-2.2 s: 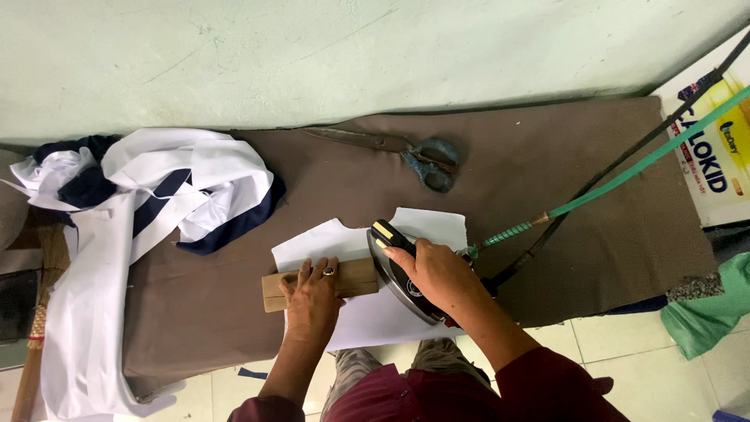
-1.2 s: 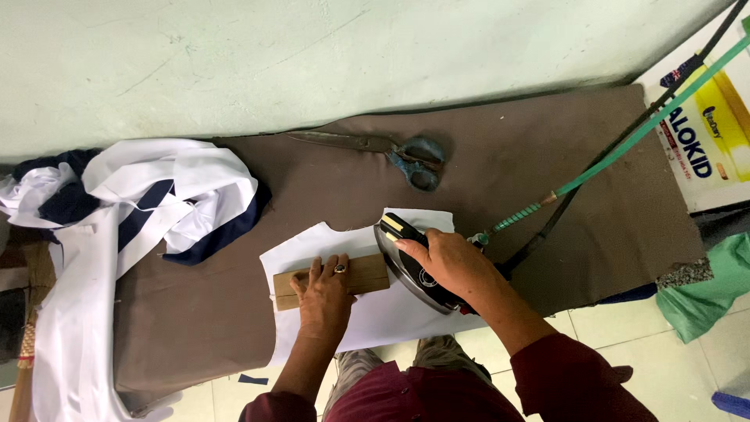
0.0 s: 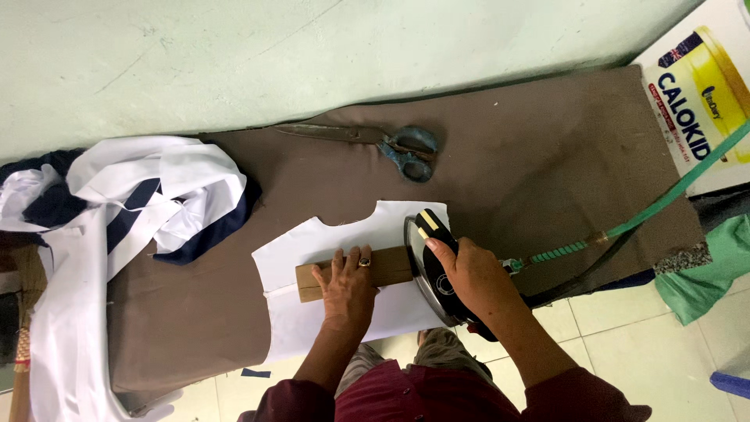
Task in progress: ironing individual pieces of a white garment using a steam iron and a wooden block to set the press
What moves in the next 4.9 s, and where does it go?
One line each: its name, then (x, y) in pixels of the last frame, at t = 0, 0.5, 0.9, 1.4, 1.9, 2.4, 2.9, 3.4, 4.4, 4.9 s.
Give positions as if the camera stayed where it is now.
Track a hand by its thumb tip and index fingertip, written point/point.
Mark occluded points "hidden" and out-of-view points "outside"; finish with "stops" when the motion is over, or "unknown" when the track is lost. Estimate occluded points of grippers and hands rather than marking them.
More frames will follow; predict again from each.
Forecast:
black and silver steam iron: (444, 275) (446, 276) (434, 277) (418, 262) (434, 243) (448, 245) (465, 240) (492, 230) (517, 167) (529, 187)
wooden block: (354, 273) (313, 285) (302, 286) (321, 288) (353, 277) (365, 275) (381, 271) (405, 268) (450, 250) (394, 272)
left hand: (373, 293)/(366, 249) (337, 302)/(327, 260) (328, 302)/(315, 261) (352, 302)/(336, 257) (381, 291)/(372, 253) (391, 292)/(387, 249) (406, 288)/(402, 247) (430, 284)/(426, 241) (475, 267)/(467, 229) (423, 286)/(412, 244)
right hand: (436, 243)/(462, 251) (432, 253)/(463, 269) (412, 291)/(452, 276) (394, 255)/(436, 257) (413, 220)/(447, 229) (430, 217)/(460, 227) (448, 213)/(474, 221) (472, 205)/(495, 214) (527, 177)/(539, 169) (533, 247)/(541, 249)

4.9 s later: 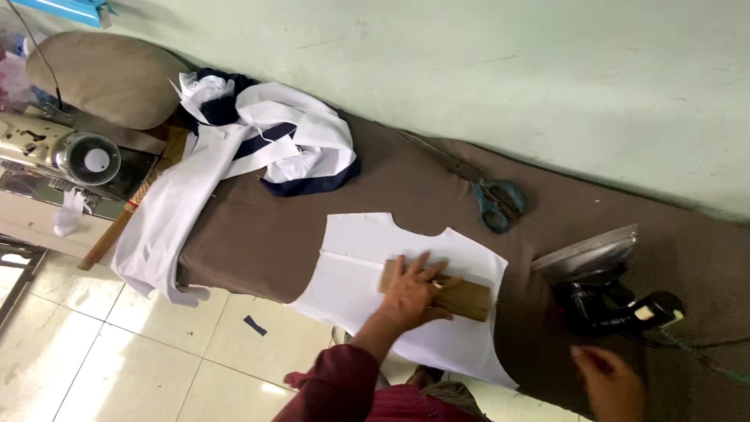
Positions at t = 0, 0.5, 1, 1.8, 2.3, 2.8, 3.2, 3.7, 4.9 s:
black and silver steam iron: (601, 285) (601, 285) (601, 285) (601, 285) (601, 285) (601, 285) (601, 285) (601, 285) (557, 273)
wooden block: (435, 291) (297, 255) (249, 212) stops
white garment panel with neckline: (404, 287) (400, 293) (402, 293) (424, 356) (510, 365) (361, 374) (404, 286) (405, 280) (407, 279)
left hand: (454, 317)/(462, 278) (320, 272)/(320, 236) (318, 240)/(312, 245) (363, 245)/(398, 263) (468, 298)/(492, 268) unknown
right hand: (574, 346)/(581, 352) (447, 329)/(450, 328) (375, 324)/(377, 325) (387, 328)/(407, 322) unknown

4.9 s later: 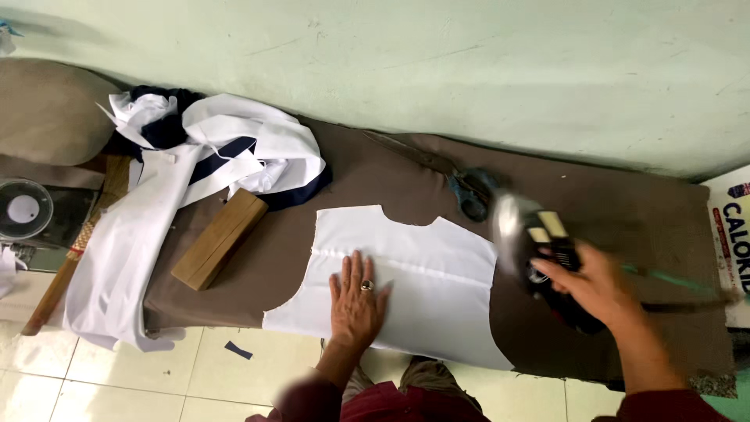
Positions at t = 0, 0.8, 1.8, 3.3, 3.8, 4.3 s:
black and silver steam iron: (543, 256) (371, 266) (347, 254) (347, 270) (337, 267) (325, 273)
left hand: (390, 286)/(369, 257) (339, 287)/(315, 264) (337, 290)/(307, 270) (318, 299)/(304, 275) (304, 307)/(302, 280) (289, 302)/(296, 281)
right hand: (542, 260)/(548, 263) (337, 263)/(373, 254) (305, 242)/(344, 237) (314, 239)/(335, 244) (297, 231)/(331, 241) (284, 249)/(315, 253)

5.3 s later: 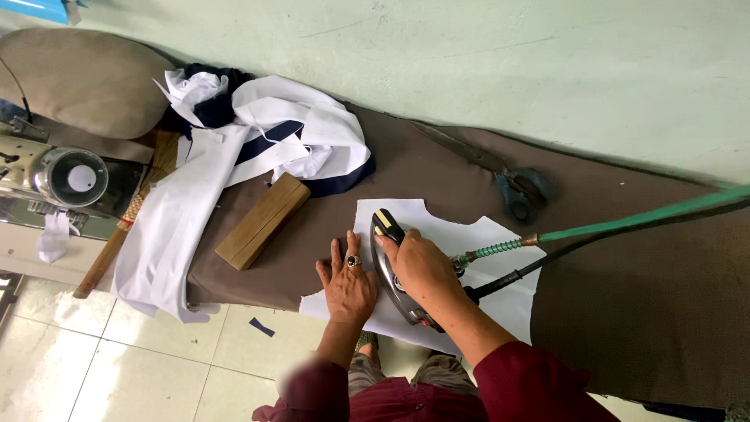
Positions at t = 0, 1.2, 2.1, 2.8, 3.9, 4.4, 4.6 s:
black and silver steam iron: (407, 272) (375, 253) (412, 267) (417, 273) (392, 226) (385, 261) (384, 270)
left hand: (365, 277)/(354, 236) (353, 281)/(338, 254) (360, 239)/(315, 223) (366, 263)/(356, 234) (371, 272)/(345, 247) (351, 298)/(342, 266) (343, 281)/(333, 252)
right hand: (382, 237)/(409, 251) (342, 216)/(373, 230) (390, 230)/(417, 246) (394, 244)/(423, 251) (353, 205)/(395, 215) (343, 247)/(379, 245) (345, 246)/(376, 251)

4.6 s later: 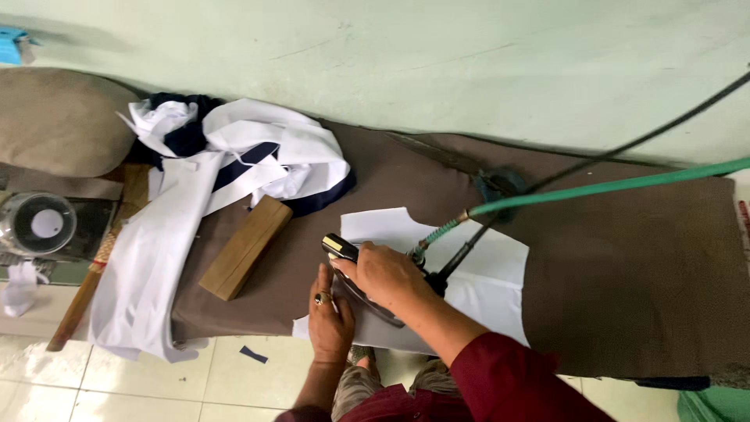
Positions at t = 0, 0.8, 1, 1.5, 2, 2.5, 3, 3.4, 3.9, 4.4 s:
black and silver steam iron: (377, 280) (422, 280) (426, 277) (452, 280) (482, 280) (503, 283) (531, 283) (549, 283) (585, 281) (617, 237)
wooden block: (246, 247) (249, 244) (257, 244) (349, 257) (380, 258) (403, 263) (427, 266) (446, 273) (476, 282) (508, 288)
left hand: (336, 296)/(323, 267) (279, 250)/(237, 225) (283, 253)/(247, 236) (351, 279)/(363, 243) (383, 281)/(392, 245) (404, 286)/(414, 248) (428, 290)/(436, 256) (448, 297)/(455, 260) (478, 306)/(485, 266) (504, 309)/(515, 273)
right hand: (336, 260)/(367, 262) (397, 250)/(423, 261) (402, 244)/(428, 258) (433, 241)/(455, 261) (468, 242)/(488, 264) (493, 243)/(509, 265) (517, 246)/(533, 265) (532, 250)/(550, 264) (566, 263)/(582, 257) (627, 251)/(637, 249)

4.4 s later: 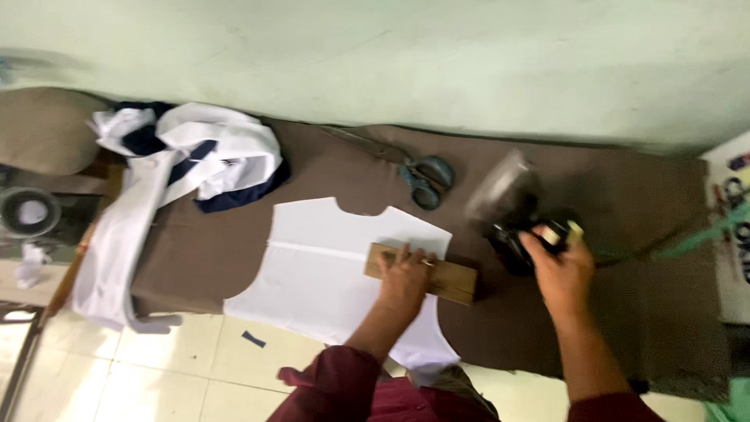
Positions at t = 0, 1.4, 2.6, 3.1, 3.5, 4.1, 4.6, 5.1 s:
black and silver steam iron: (516, 220) (297, 258) (309, 257) (306, 255) (289, 248) (324, 256) (356, 265) (289, 292)
wooden block: (421, 274) (208, 247) (207, 247) (207, 247) (220, 247) (239, 246) (269, 238) (262, 224)
left hand: (419, 296)/(432, 260) (249, 266)/(212, 241) (276, 273)/(259, 237) (276, 271)/(253, 231) (241, 256)/(221, 225) (248, 258)/(262, 246) (276, 251)/(290, 238) (269, 243)/(280, 211)
right hand: (521, 235)/(538, 233) (279, 254)/(296, 244) (292, 243)/(310, 235) (290, 244)/(305, 234) (268, 240)/(284, 227) (311, 239)/(329, 243) (347, 248)/(364, 251) (272, 279)/(295, 278)

